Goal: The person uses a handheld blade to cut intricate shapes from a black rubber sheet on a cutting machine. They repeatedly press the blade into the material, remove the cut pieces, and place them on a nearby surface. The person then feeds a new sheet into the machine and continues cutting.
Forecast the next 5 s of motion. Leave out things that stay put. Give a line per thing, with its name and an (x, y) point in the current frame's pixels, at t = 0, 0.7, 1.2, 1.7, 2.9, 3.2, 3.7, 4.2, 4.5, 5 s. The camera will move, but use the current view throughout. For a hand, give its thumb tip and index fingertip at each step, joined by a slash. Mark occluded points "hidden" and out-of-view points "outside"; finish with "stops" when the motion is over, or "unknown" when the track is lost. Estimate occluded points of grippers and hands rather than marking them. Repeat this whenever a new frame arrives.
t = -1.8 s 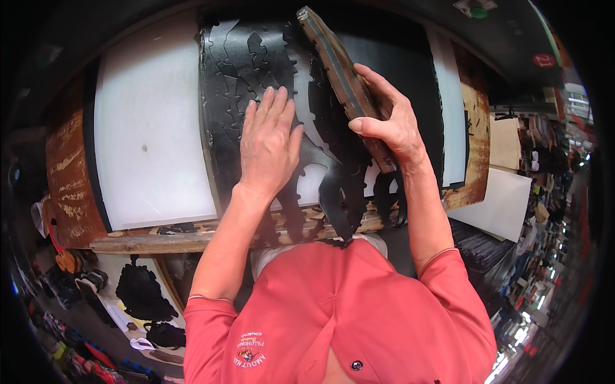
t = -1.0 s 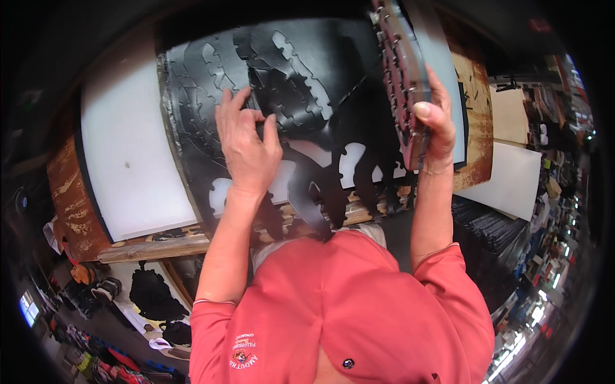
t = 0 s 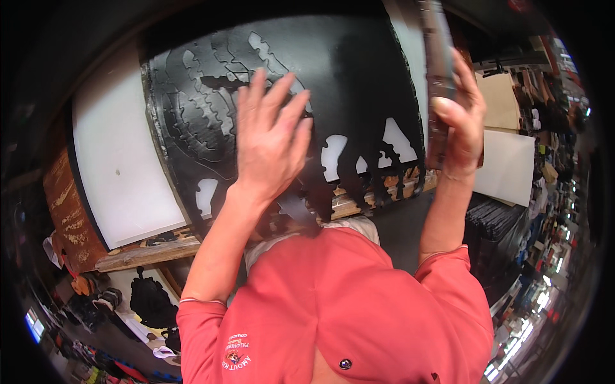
sole-shaped metal cutting die: (438, 77) (324, 55) (333, 63) (341, 81) (341, 81) (341, 81) (341, 81) (321, 49) (352, 57) (429, 63)
black rubber sheet: (286, 120) (286, 120) (286, 120) (287, 127) (298, 134) (296, 130) (289, 125) (284, 108) stops
sliding wooden table with white cutting board: (269, 130) (269, 130) (269, 130) (269, 124) (281, 123) (274, 121) (266, 121) (271, 118) stops
left hand: (299, 122)/(302, 96) (304, 127)/(305, 113) (286, 149)/(287, 142) (281, 202)/(278, 208) (281, 171)/(269, 191) (278, 173)/(268, 193) (282, 193)/(274, 209) (306, 98)/(301, 77) (311, 97)/(298, 70) (350, 122)/(342, 90)
right hand: (437, 98)/(444, 48) (327, 107)/(334, 56) (345, 109)/(367, 68) (393, 119)/(394, 105) (413, 133)/(415, 136) (414, 135)/(414, 137) (433, 135)/(435, 132) (322, 104)/(339, 52) (361, 85)/(360, 46) (459, 96)/(426, 54)

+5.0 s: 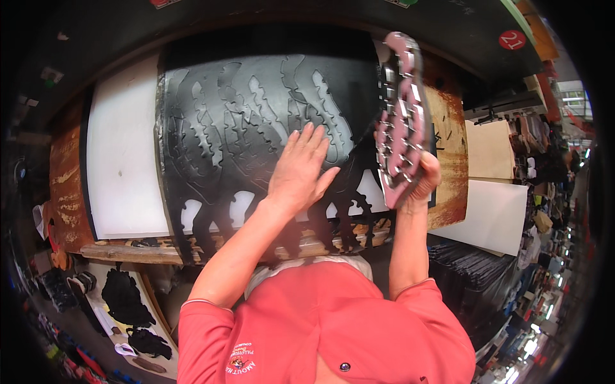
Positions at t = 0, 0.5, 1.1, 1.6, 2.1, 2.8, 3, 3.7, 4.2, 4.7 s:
sole-shaped metal cutting die: (404, 117) (458, 140) (413, 128) (387, 142) (387, 127) (359, 101) (360, 101) (361, 111) hidden hidden
black rubber sheet: (269, 144) (269, 144) (269, 144) (269, 144) (269, 144) (269, 144) (269, 144) (274, 154) (282, 178) (285, 180)
sliding wooden table with white cutting board: (264, 149) (264, 149) (264, 149) (264, 149) (264, 149) (264, 149) (264, 149) (272, 153) (274, 172) (277, 177)
left hand: (330, 168)/(326, 138) (324, 165)/(324, 144) (307, 131)/(314, 112) (310, 137)/(313, 116) (312, 138)/(313, 118) (311, 137)/(315, 120) (311, 136)/(315, 120) (305, 230)/(309, 226) (317, 219)/(311, 224) (317, 211)/(307, 218)
right hand: (429, 149)/(407, 108) (489, 144)/(453, 117) (412, 175)/(420, 109) (369, 149)/(409, 123) (370, 133)/(399, 101) (361, 158)/(384, 120) (370, 160)/(385, 126) (361, 156)/(383, 126) (429, 136)/(429, 131) (402, 191)/(401, 190)

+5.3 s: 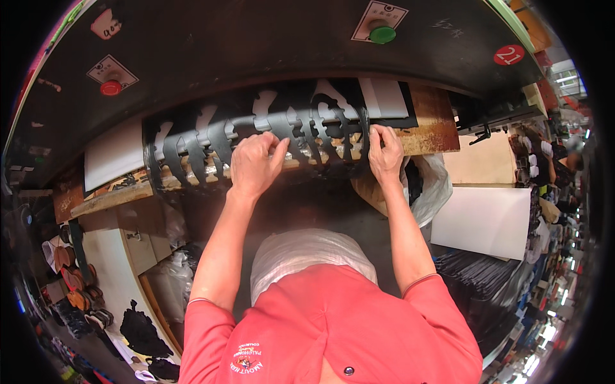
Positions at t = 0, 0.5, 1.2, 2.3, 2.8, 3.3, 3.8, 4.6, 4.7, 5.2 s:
sole-shaped metal cutting die: hidden (330, 62) (321, 52) (382, 37) (387, 85) (382, 88) stops
black rubber sheet: (258, 132) (254, 119) (252, 103) stops
bunch of notched black rubber cutouts: hidden hidden hidden (312, 49) (287, 50) (307, 34) (289, 42) (376, 33) (423, 26) outside
left hand: (285, 142)/(274, 147) (287, 163)/(278, 165) (290, 53)/(289, 39) (294, 35)/(298, 45) (266, 41)/(273, 51) (293, 56)/(290, 35) (278, 45)/(291, 51) (229, 66)/(247, 71) (230, 70)/(246, 74) (170, 123)/(155, 121)
right hand: (373, 129)/(373, 129) (364, 97)/(370, 91) (307, 57)/(330, 33) (381, 41)/(394, 29) (376, 97)/(393, 66) (294, 38)/(292, 35) (305, 33)/(304, 26) (408, 19)/(399, 33) (447, 19)/(438, 24) outside

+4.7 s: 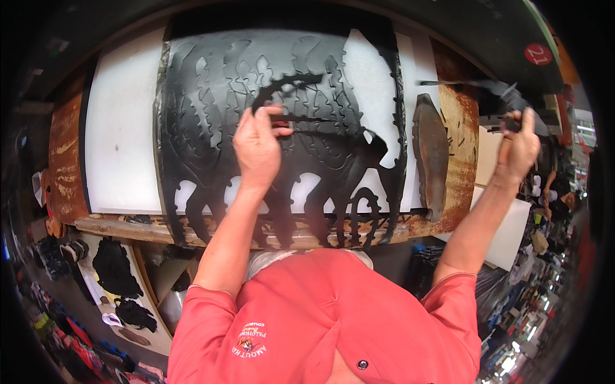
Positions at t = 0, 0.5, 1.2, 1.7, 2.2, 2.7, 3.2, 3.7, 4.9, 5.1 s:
black rubber sheet: (282, 134) (282, 134) (269, 142) (255, 144) (237, 151) (237, 151) (237, 151) (237, 145) (250, 134) (252, 131)
bunch of notched black rubber cutouts: (500, 101) (392, 2) (214, 143) (206, 149) (218, 119) (212, 114) (213, 115) (201, 115) (201, 100) (205, 94)
left hand: (262, 108)/(281, 110) (184, 164)/(163, 156) (180, 155)/(188, 158) (184, 148)/(190, 144) (157, 154)/(151, 145) (205, 131)/(196, 121) (214, 138)/(200, 120) (191, 137)/(197, 132) (200, 109)/(197, 104) (192, 114)/(187, 108)
right hand: (529, 108)/(517, 108) outside (230, 142)/(203, 126) (216, 156)/(196, 139) (221, 131)/(226, 125) (217, 131)/(222, 127) (216, 125)/(220, 132) (221, 120)/(219, 116) (216, 110)/(224, 112) (221, 108)/(225, 110)

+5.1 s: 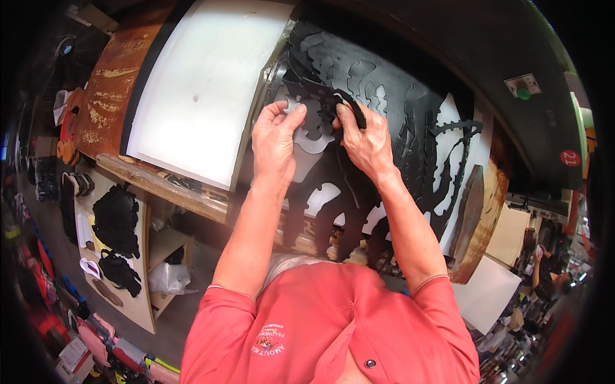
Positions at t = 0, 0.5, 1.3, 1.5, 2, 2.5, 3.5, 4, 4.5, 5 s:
black rubber sheet: (360, 149) (360, 157) (354, 152) (353, 150) (354, 166) stops
bunch of notched black rubber cutouts: (325, 94) (316, 102) (390, 81) (476, 70) (425, 120) (369, 144) (379, 136) (381, 135) (385, 135) (469, 129)
left hand: (306, 106)/(292, 96) (303, 109)/(302, 96) (257, 113)/(260, 106) (257, 114)/(260, 108) (337, 191)/(326, 154) (334, 156)/(325, 154) (367, 163)/(358, 168) (365, 159)/(361, 167) (353, 149)/(357, 158) (292, 129)/(294, 135)
right hand: (337, 114)/(337, 118) (314, 122)/(330, 115) (408, 76)/(404, 81) (479, 72)/(471, 80) (427, 147)/(430, 145) (367, 183)/(367, 166) (386, 172)/(385, 173) (384, 169)/(387, 162) (383, 165)/(383, 157) (487, 127)/(481, 126)

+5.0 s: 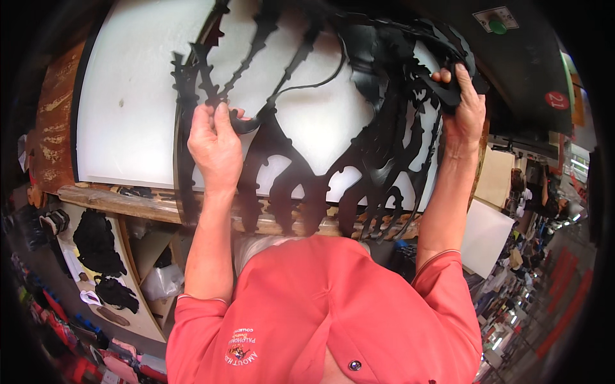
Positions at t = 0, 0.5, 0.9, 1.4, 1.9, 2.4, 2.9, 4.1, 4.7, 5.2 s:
black rubber sheet: (307, 130) (311, 124) (321, 130) (324, 128) (325, 130) (325, 130) (322, 127) (323, 114) (326, 117) (326, 117)
bunch of notched black rubber cutouts: (437, 67) (501, 99) (389, 104) (386, 113) (395, 111) (390, 108) (377, 104) (490, 74) (512, 107) (482, 164)
left hand: (223, 105)/(228, 110) (217, 107)/(212, 98) (338, 163)/(326, 137) (357, 136)/(362, 135) (348, 136)/(344, 123) (384, 151)/(368, 134) (357, 137)/(358, 135) (328, 130)/(329, 134) (376, 93)/(372, 60) (461, 155)/(507, 99)
right hand: (459, 64)/(451, 63) (512, 109)/(504, 105) (397, 150)/(400, 141) (380, 163)/(384, 147) (393, 145)/(391, 141) (389, 136)/(375, 134) (369, 142)/(381, 135) (481, 84)/(480, 92) (519, 123)/(518, 131) (495, 176)/(501, 172)

